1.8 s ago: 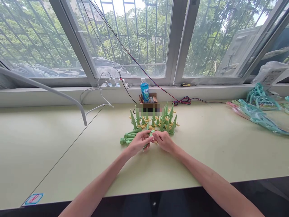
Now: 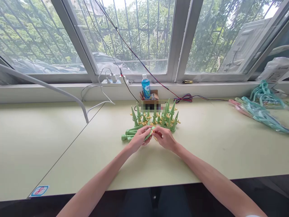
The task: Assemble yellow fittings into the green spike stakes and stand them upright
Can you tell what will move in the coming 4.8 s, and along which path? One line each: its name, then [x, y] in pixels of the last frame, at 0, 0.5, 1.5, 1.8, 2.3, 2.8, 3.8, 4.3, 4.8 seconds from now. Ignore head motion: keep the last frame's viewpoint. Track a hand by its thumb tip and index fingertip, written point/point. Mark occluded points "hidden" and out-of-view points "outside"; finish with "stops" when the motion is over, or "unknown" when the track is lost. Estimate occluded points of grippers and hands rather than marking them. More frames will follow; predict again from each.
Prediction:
left hand: [153, 128]/[155, 128] [154, 129]/[156, 130] [154, 129]/[155, 129] [153, 127]/[154, 133] [154, 128]/[156, 132] [150, 125]/[150, 132] stops
right hand: [153, 133]/[153, 135] [154, 133]/[155, 136] [153, 133]/[155, 137] [154, 133]/[155, 135] [152, 136]/[151, 130] stops

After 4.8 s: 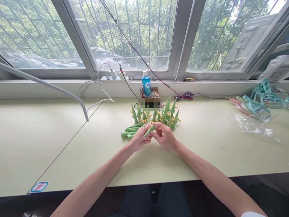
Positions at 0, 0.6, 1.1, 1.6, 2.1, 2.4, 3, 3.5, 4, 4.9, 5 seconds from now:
green spike stake: [149, 131] [149, 130] [149, 130] [149, 131] [148, 132] [149, 132] [149, 132] [149, 132] [148, 132] [150, 139] [150, 139]
left hand: [152, 124]/[152, 131] [151, 123]/[153, 123] [152, 124]/[153, 123] [152, 124]/[154, 124] [150, 123]/[154, 124] [152, 124]/[154, 125] [152, 125]/[154, 125] [153, 125]/[155, 125] [151, 124]/[154, 126] [154, 133]/[152, 132] [154, 133]/[152, 133]
right hand: [152, 133]/[152, 127] [153, 133]/[152, 125] [153, 131]/[152, 125] [153, 130]/[151, 127] [154, 130]/[151, 129] [154, 129]/[151, 129] [155, 129]/[151, 130] [155, 129]/[151, 130] [154, 129]/[151, 129] [159, 128]/[157, 127] [160, 128]/[157, 125]

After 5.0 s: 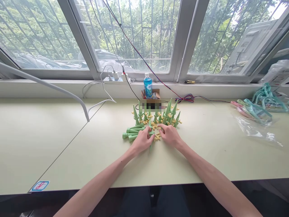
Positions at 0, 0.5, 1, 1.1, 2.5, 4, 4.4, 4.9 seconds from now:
green spike stake: [150, 140] [151, 142] [152, 142] [152, 142] [151, 137] [151, 134] stops
left hand: [155, 135]/[152, 134] [154, 131]/[152, 133] [153, 131]/[151, 136] [153, 131]/[153, 133] [151, 129]/[152, 128] [154, 132]/[153, 126] stops
right hand: [160, 130]/[157, 127] [161, 129]/[159, 127] [161, 129]/[161, 130] [160, 129]/[160, 130] [158, 127]/[157, 129] [156, 129]/[154, 129] [155, 130]/[155, 130] [156, 129]/[157, 133]

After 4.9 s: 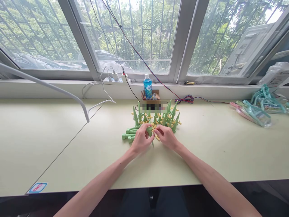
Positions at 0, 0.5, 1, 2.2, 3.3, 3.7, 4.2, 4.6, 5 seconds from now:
right hand: [155, 130]/[156, 134] [156, 129]/[162, 137] [155, 131]/[160, 137] [154, 131]/[158, 136] [154, 132]/[155, 133] [155, 131]/[161, 137] [154, 133]/[155, 134] [155, 132]/[156, 135] [155, 131]/[160, 137]

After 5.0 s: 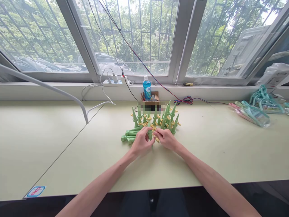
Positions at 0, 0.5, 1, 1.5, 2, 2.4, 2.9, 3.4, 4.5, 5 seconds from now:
green spike stake: [150, 136] [150, 135] [150, 136] [150, 136] [153, 134] [152, 134] [149, 136] [149, 136] [152, 133] [158, 133]
yellow fitting: [154, 132] [153, 130] [153, 131] [154, 130] [157, 127] [156, 129] stops
left hand: [154, 137]/[155, 131] [153, 135]/[153, 129] [154, 136]/[153, 130] [153, 136]/[153, 129] [150, 132]/[154, 128] [156, 137]/[156, 132] [155, 135]/[155, 134] [154, 134]/[155, 134] [155, 136]/[154, 129] [157, 137]/[155, 130]
right hand: [155, 133]/[160, 138] [156, 131]/[155, 134] [156, 131]/[157, 135] [156, 131]/[157, 135] [159, 127]/[160, 133] [158, 127]/[161, 133] [157, 129]/[160, 135] [157, 129]/[160, 136] [156, 129]/[157, 133] [157, 130]/[163, 136]

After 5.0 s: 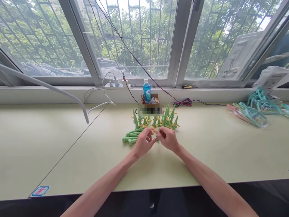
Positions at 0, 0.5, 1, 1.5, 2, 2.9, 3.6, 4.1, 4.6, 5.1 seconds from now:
green spike stake: [158, 134] [165, 129] [166, 122] [164, 122] stops
yellow fitting: [155, 130] [171, 124] [173, 115] [166, 114] hidden hidden hidden hidden hidden hidden
left hand: [157, 138]/[155, 132] [154, 136]/[157, 136] [155, 137]/[159, 137] [156, 139]/[159, 141] [156, 140]/[159, 142] [156, 141]/[159, 144] [154, 144]/[154, 149] [147, 131]/[148, 131] [145, 134]/[143, 134] [147, 131]/[145, 130]
right hand: [157, 131]/[163, 137] [168, 125]/[168, 130] [173, 117]/[171, 119] [167, 115]/[167, 118] [164, 113]/[167, 118] [162, 115]/[163, 115] [154, 131]/[152, 134] stops

